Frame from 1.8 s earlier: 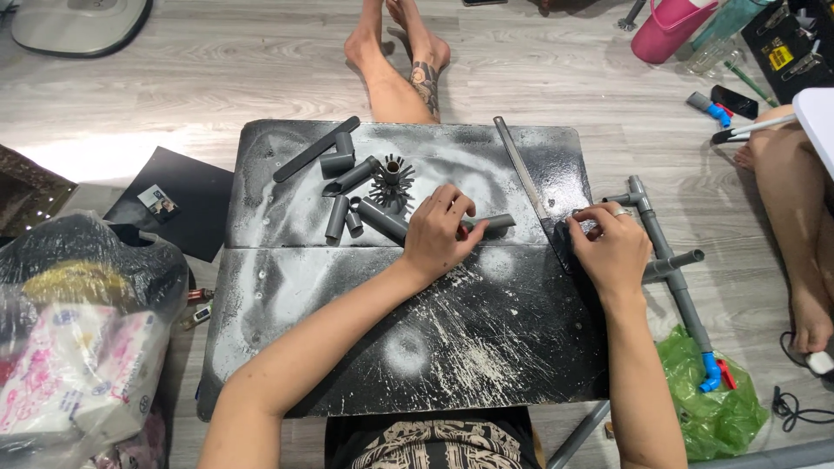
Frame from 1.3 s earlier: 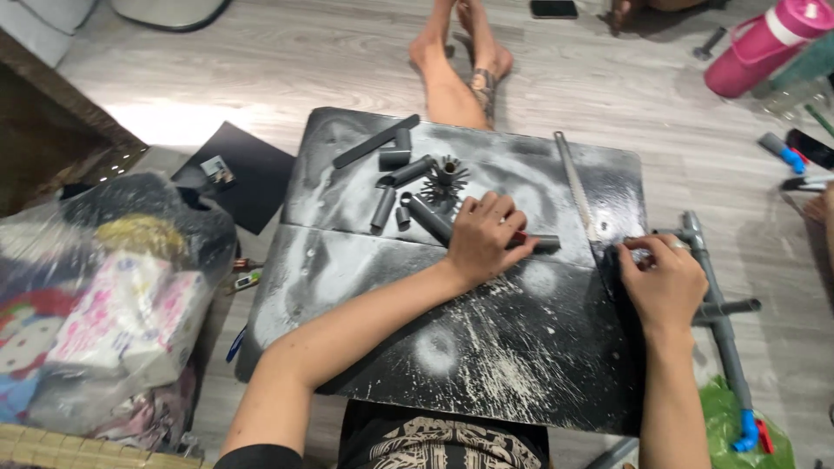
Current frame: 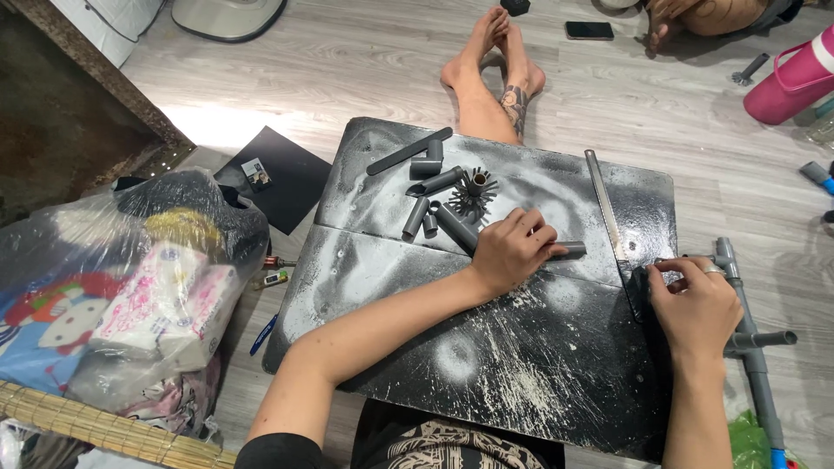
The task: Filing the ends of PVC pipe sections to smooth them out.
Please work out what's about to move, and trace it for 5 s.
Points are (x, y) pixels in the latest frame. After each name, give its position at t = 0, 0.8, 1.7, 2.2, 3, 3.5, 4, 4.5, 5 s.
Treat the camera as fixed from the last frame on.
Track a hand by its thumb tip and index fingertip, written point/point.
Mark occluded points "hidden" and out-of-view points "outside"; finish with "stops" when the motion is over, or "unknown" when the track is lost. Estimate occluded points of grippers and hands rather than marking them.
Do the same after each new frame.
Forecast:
left hand: (567, 250)/(545, 240) (562, 255)/(544, 244) (559, 261)/(551, 230) (554, 249)/(546, 234) (557, 239)/(546, 234) (552, 245)/(545, 231) (554, 251)/(547, 232) (556, 253)/(555, 217) (558, 258)/(556, 207)

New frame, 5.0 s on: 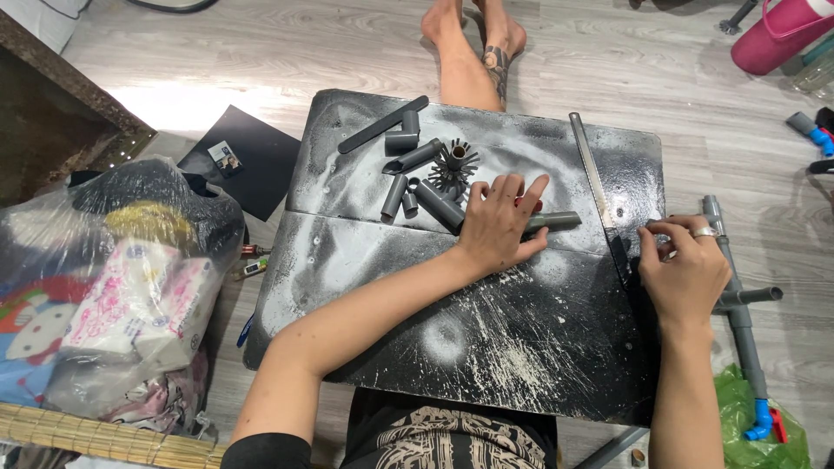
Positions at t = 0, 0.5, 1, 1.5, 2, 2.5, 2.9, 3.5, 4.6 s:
small PVC ring offcut: hidden hidden (645, 219) (639, 220) (636, 226) (632, 222) (621, 229) (620, 228) (627, 229)
left hand: (544, 232)/(541, 179) (539, 227)/(522, 207) (540, 227)/(529, 203) (539, 226)/(529, 204) (539, 228)/(531, 203) (538, 227)/(528, 206) stops
right hand: (644, 230)/(649, 236) (647, 228)/(652, 233) (640, 226)/(646, 226) (642, 226)/(649, 227) (647, 226)/(647, 225) (642, 223)/(643, 224) (633, 229)/(635, 230) (660, 228)/(651, 218) (632, 231)/(638, 240)

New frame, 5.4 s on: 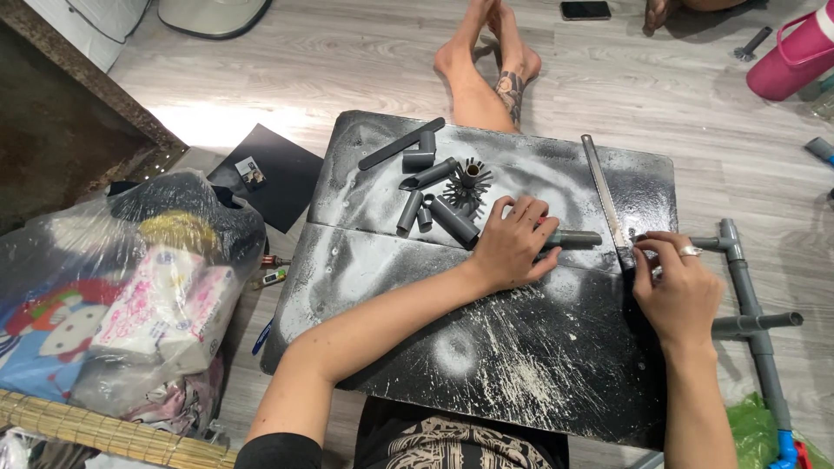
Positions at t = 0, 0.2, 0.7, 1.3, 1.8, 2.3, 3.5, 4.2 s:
small PVC ring offcut: (636, 240) (613, 249) (609, 252) (607, 257) (609, 257) (608, 255) (612, 252) (582, 191)
right hand: (638, 249)/(643, 254) (616, 257)/(617, 256) (609, 262)/(615, 262) (607, 265)/(614, 266) (609, 264)/(618, 267) (608, 262)/(614, 262) (614, 259)/(618, 259) (578, 192)/(588, 190)

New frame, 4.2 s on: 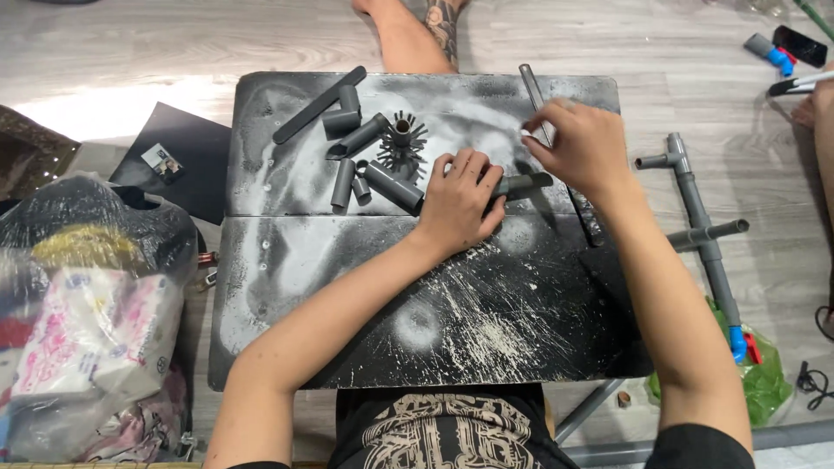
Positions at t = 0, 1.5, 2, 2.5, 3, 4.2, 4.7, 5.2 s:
gray PVC pipe section: (521, 184) (506, 166) (506, 170) (520, 194) (527, 204) stops
long metal file with black handle: (558, 156) (559, 169) (558, 174) (556, 174) (562, 168) (551, 164) (553, 165) (558, 165)
small PVC ring offcut: (526, 132) (496, 135) stops
left hand: (500, 201)/(491, 173) (495, 208)/(499, 201) (489, 197)/(478, 175) (500, 216)/(500, 189) (506, 226)/(520, 202) (506, 213)/(516, 187) stops
right hand: (524, 133)/(534, 130) (581, 221)/(596, 202) (578, 223)/(588, 216) (577, 220)/(587, 219) (582, 219)/(592, 213) (583, 216)/(599, 215) (569, 219)/(585, 210) (581, 215)/(586, 210)

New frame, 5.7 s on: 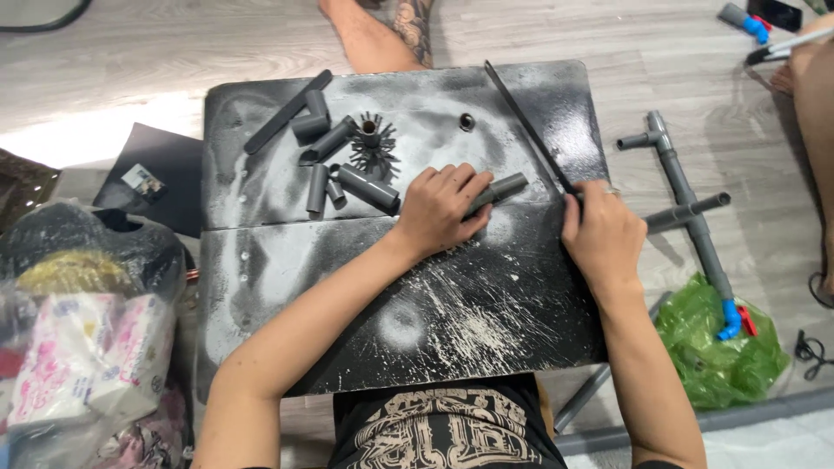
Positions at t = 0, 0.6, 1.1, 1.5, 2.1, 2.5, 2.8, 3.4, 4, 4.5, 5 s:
gray PVC pipe section: (496, 191) (498, 188) (497, 180) (499, 171) stops
long metal file with black handle: (542, 146) (532, 144) (533, 142) (528, 145) (540, 137) (547, 147) (552, 153) (562, 165) (543, 157) (517, 141) (515, 139)
right hand: (570, 196)/(578, 189) (572, 202)/(574, 190) (573, 200)/(574, 192) (573, 200)/(573, 192) (578, 196)/(576, 185) (573, 197)/(570, 187) (578, 199)/(572, 186) (579, 192)/(579, 187) (577, 200)/(575, 189) (569, 199)/(563, 181) (567, 197)/(564, 179)

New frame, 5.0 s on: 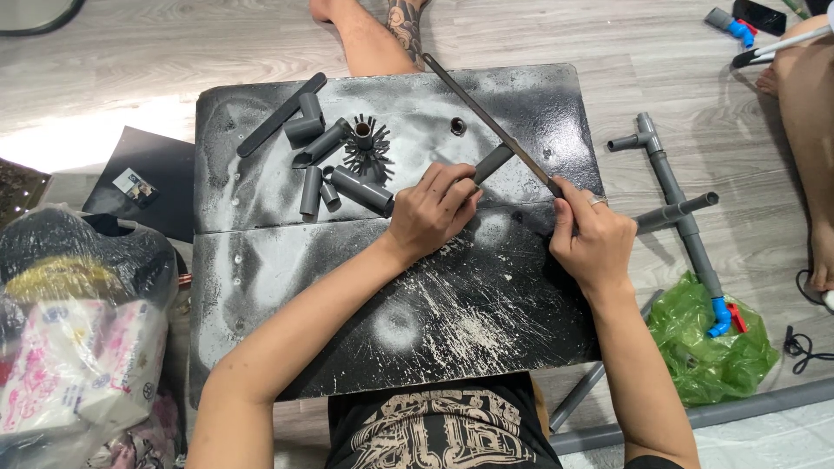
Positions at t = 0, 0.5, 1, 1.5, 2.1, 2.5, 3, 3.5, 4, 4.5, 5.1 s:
gray PVC pipe section: (489, 164) (487, 163) (486, 157) (495, 177) (512, 190) (517, 206) (516, 200) (519, 199) (514, 192) stops
long metal file with black handle: (507, 138) (503, 135) (513, 134) (539, 139) (531, 158) stops
left hand: (481, 193)/(469, 182) (479, 191)/(467, 182) (475, 187)/(462, 180) (480, 201)/(479, 184) (486, 214)/(495, 204) (483, 227)/(499, 219) (490, 220)/(503, 211) (493, 221)/(503, 212) (486, 217)/(500, 207) stops
right hand: (559, 196)/(555, 178) (558, 197)/(556, 178) (566, 194)/(564, 181) (576, 188)/(574, 193) (551, 198)/(565, 173) (552, 201)/(560, 184) (556, 198)/(554, 188) (558, 201)/(560, 194) (567, 194)/(574, 194) (570, 199)/(573, 172) (571, 192)/(570, 185)

